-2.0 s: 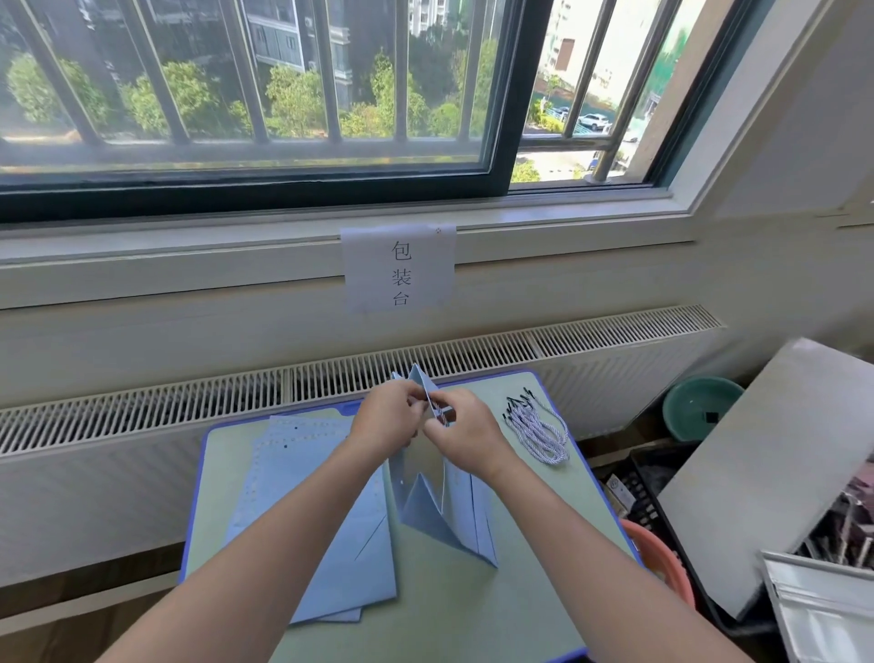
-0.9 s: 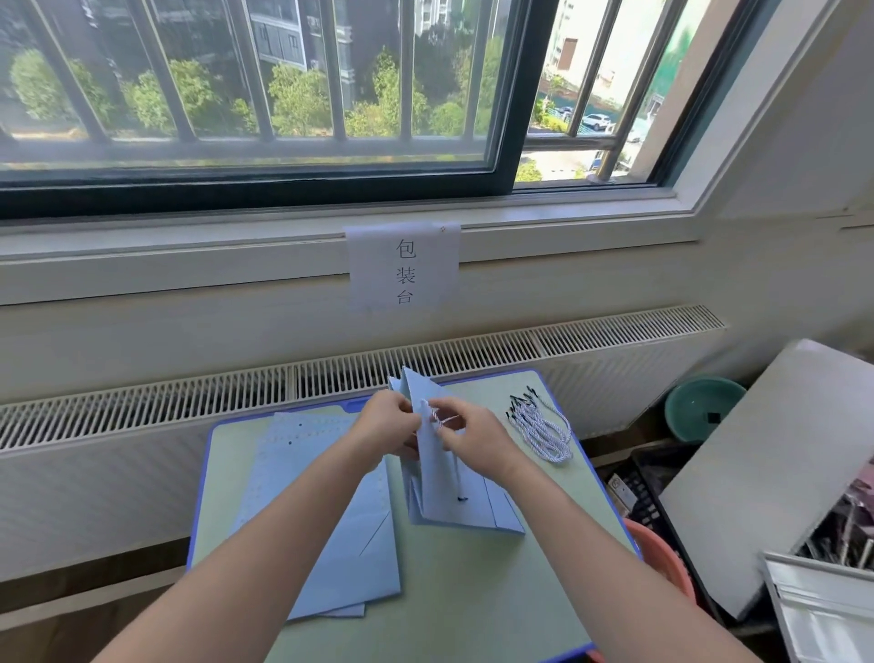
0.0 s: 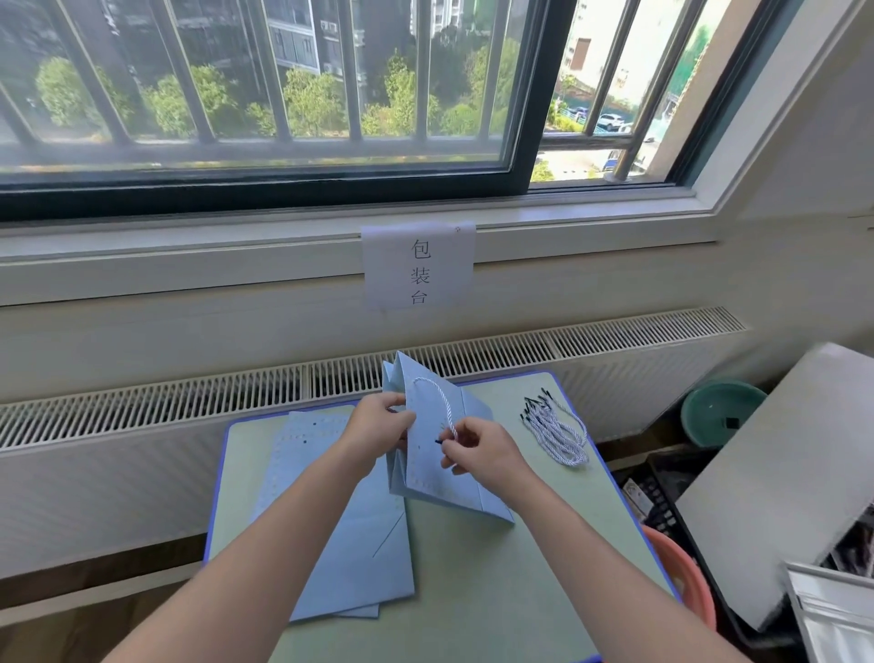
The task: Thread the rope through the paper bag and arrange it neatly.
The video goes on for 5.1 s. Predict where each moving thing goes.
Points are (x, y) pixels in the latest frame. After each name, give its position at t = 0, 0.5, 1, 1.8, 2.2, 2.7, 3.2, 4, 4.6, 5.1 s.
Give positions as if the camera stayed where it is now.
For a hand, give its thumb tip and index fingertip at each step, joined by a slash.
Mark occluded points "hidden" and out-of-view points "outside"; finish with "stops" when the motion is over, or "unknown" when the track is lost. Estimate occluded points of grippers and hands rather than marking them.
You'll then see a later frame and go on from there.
light blue paper bag: (440, 448) (434, 445) (432, 424) (448, 424) (488, 416) (504, 472) (493, 492) (486, 504) (477, 500) (474, 481)
white rope with black tips: (440, 392) (436, 393) (436, 393) (445, 416) hidden hidden hidden hidden hidden hidden
white rope with black tips: hidden hidden hidden hidden hidden hidden hidden (546, 437) (518, 410) (478, 429)
left hand: (410, 418)/(422, 404) (413, 416)/(432, 406) (405, 413)/(416, 411) (406, 417)/(406, 415) (440, 388)/(455, 391) (483, 388)/(487, 392) (462, 407)/(458, 417) (458, 418)/(460, 416) (467, 419)/(475, 431) (466, 412)/(466, 430)
right hand: (449, 445)/(445, 447) (433, 443)/(433, 449) (416, 433)/(434, 434) (473, 413)/(469, 404) (520, 371)/(501, 374) (532, 386)/(527, 379) (552, 452)/(553, 449) (555, 456)/(549, 453) (517, 384)/(513, 378) (484, 420)/(479, 422)

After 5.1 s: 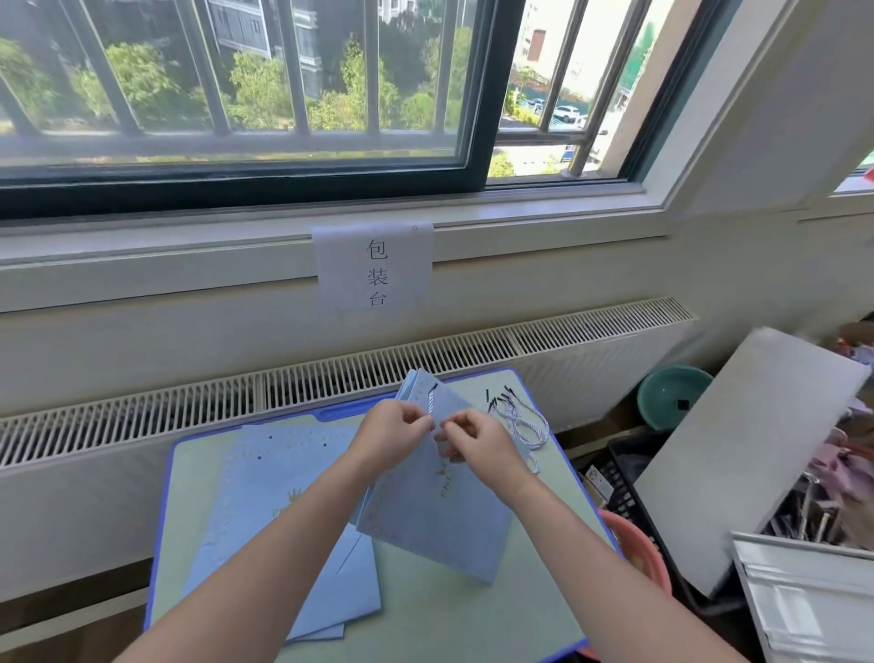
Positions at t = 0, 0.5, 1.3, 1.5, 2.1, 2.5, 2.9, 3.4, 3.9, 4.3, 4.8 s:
light blue paper bag: (437, 492) (435, 503) (436, 476) (436, 476) (434, 480) (442, 484) (439, 493) (447, 474) (447, 489) (431, 469) (424, 469)
white rope with black tips: (440, 437) (449, 471) (452, 439) (448, 437) (445, 434) (442, 427) (443, 428) (442, 417) (436, 439) (433, 443) (431, 415)
left hand: (427, 420)/(428, 440) (434, 424)/(428, 440) (410, 422)/(417, 412) (410, 416)/(420, 413) (411, 418)/(426, 404) (401, 430)/(443, 417) (409, 404)/(414, 418) (408, 470)/(408, 476) (414, 420)/(417, 437) (388, 417)/(396, 422) (386, 433)/(398, 408)
right hand: (446, 428)/(441, 430) (441, 402)/(438, 394) (443, 399)/(434, 402) (434, 405)/(428, 404) (433, 403)/(426, 406) (429, 410)/(425, 412) (429, 436)/(422, 406) (456, 421)/(447, 404) (434, 442)/(418, 419) (460, 473)/(454, 479) (436, 449)/(449, 450)

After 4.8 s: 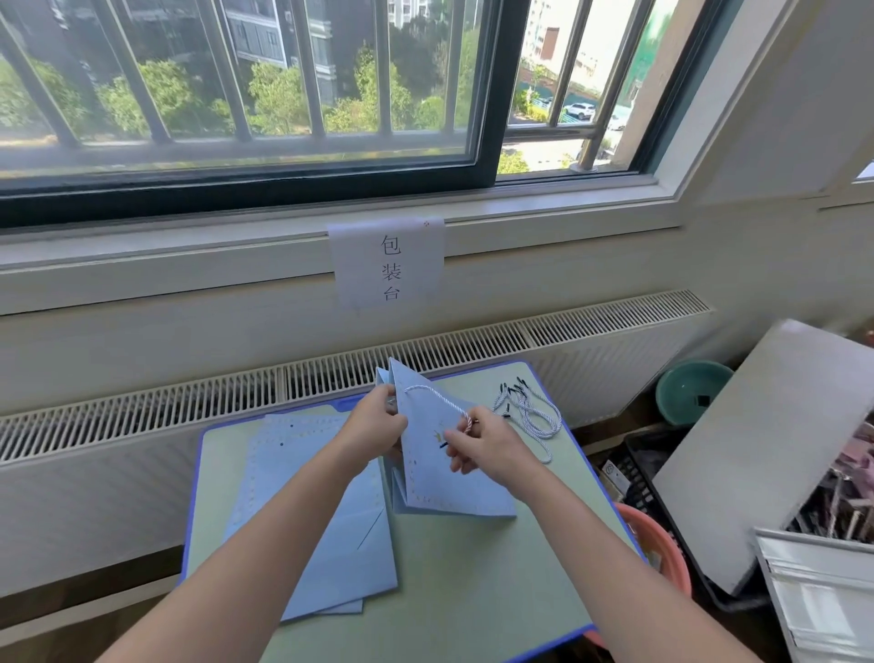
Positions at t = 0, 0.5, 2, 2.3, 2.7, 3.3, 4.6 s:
light blue paper bag: (437, 451) (431, 446) (438, 429) (437, 427) (427, 423) (421, 428) (474, 417)
white rope with black tips: (442, 399) (428, 417) (438, 420) (470, 415) (483, 382) (465, 422) hidden
left hand: (400, 417)/(411, 393) (409, 428)/(415, 385) (405, 406)/(395, 418) (406, 399)/(420, 373) (389, 397)/(413, 374) (389, 393)/(407, 364) (463, 408)/(462, 411)
right hand: (447, 431)/(460, 433) (433, 452)/(432, 452) (462, 419)/(460, 390) (455, 416)/(446, 404) (501, 402)/(500, 392) (491, 431)/(485, 437) (502, 375)/(511, 388)

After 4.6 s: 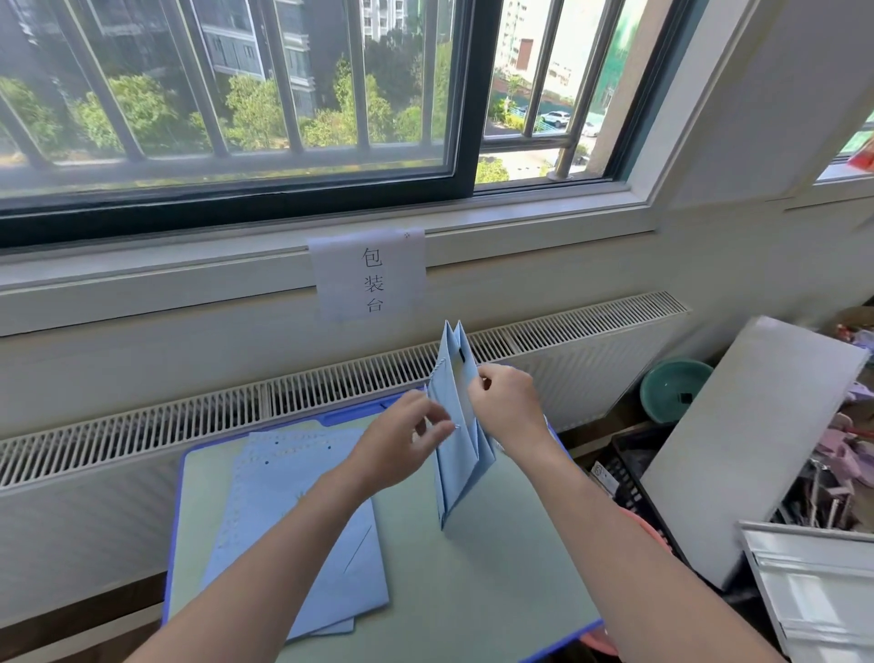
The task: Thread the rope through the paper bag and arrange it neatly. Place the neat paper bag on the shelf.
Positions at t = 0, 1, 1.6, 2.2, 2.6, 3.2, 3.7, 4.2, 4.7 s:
light blue paper bag: (459, 427) (448, 420) (476, 529) (467, 543) (458, 519) (459, 525) (478, 509) (362, 460) outside
white rope with black tips: hidden hidden (463, 506) (463, 506) (463, 506) (463, 506) (471, 500) (359, 438) outside
left hand: (447, 418)/(447, 422) (423, 389)/(437, 383) (417, 452)/(416, 428) (454, 495)/(441, 463) (457, 518)/(451, 488) (466, 556)/(456, 522) (432, 519)/(427, 467) (283, 459)/(246, 439) outside
right hand: (486, 384)/(494, 396) (493, 349)/(494, 352) (498, 444)/(501, 434) (478, 474)/(478, 453) (475, 492)/(476, 471) (496, 526)/(504, 500) (537, 487)/(533, 498) (405, 410)/(409, 412) outside

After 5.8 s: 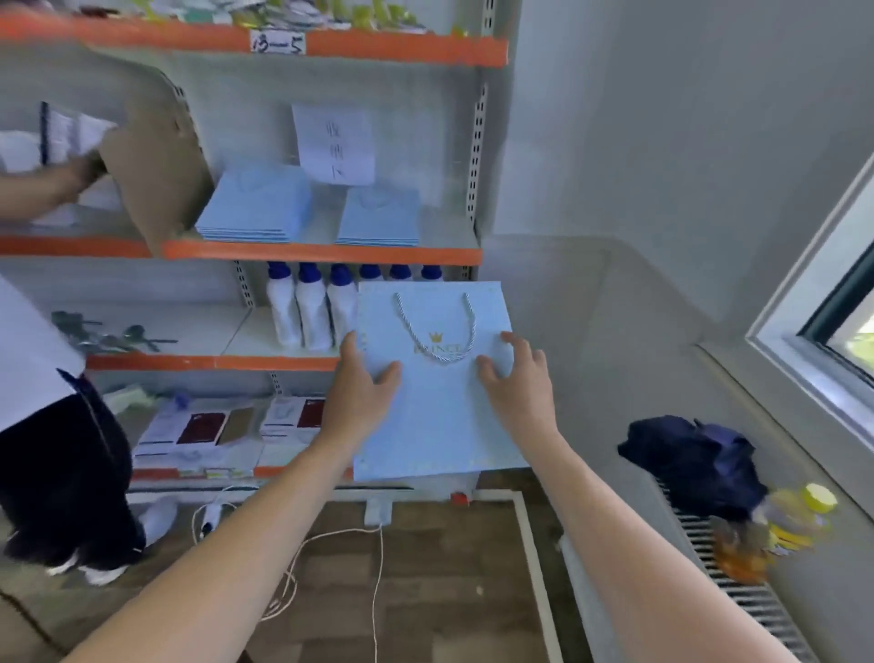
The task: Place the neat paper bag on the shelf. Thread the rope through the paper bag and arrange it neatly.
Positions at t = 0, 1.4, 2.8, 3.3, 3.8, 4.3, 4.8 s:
light blue paper bag: (434, 380) (381, 213) hidden hidden hidden hidden hidden
white rope with black tips: (440, 357) (381, 205) hidden hidden hidden hidden hidden
left hand: (398, 362)/(360, 333) (369, 215)/(347, 204) (586, 284)/(583, 264) (841, 514)/(843, 482) outside unknown
right hand: (484, 358)/(504, 334) (399, 212)/(411, 207) (603, 301)/(619, 298) (866, 562)/outside outside unknown

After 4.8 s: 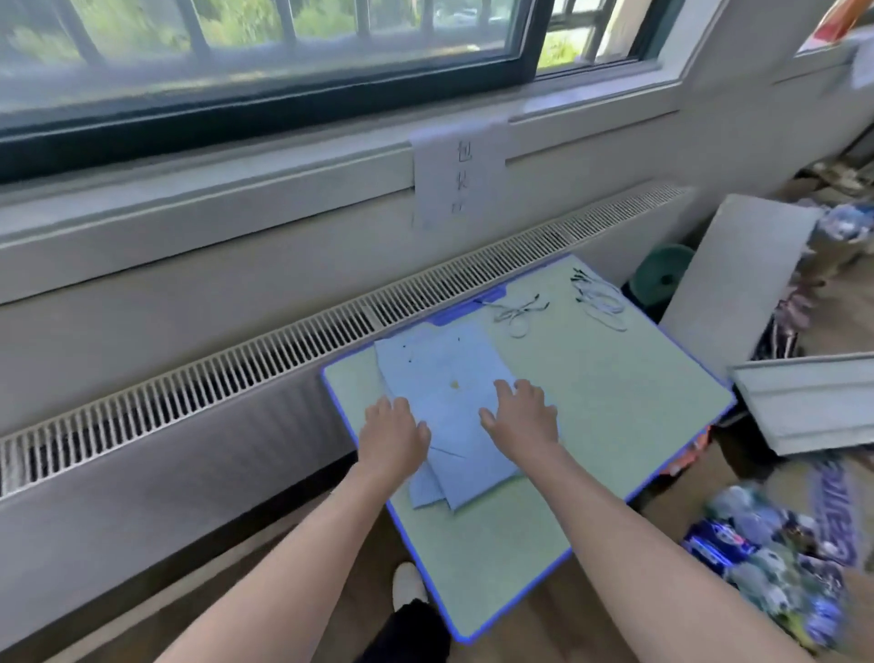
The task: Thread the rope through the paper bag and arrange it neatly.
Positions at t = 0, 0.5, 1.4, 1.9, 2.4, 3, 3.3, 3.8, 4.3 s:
light blue paper bag: (457, 410) (470, 407) (503, 391) (518, 388) (503, 396) (516, 395) (535, 380) (543, 397) (567, 372)
stack of light blue paper bags: (437, 417) (456, 417) (475, 408) (479, 408) (474, 411) (465, 418) stops
left hand: (418, 420)/(400, 418) (397, 425)/(402, 418) (408, 428)/(403, 441) (422, 424)/(407, 437) (421, 434)/(419, 428) (404, 410)/(398, 406) (440, 367)/(451, 354) (467, 377)/(467, 374) (504, 336)/(522, 339)
right hand: (484, 406)/(500, 381) (492, 397)/(515, 397) (527, 373)/(536, 373) (548, 363)/(555, 365) (532, 381)/(534, 386) (547, 362)/(546, 363) (558, 351)/(562, 352) (523, 312)/(527, 316) (537, 293)/(531, 303)

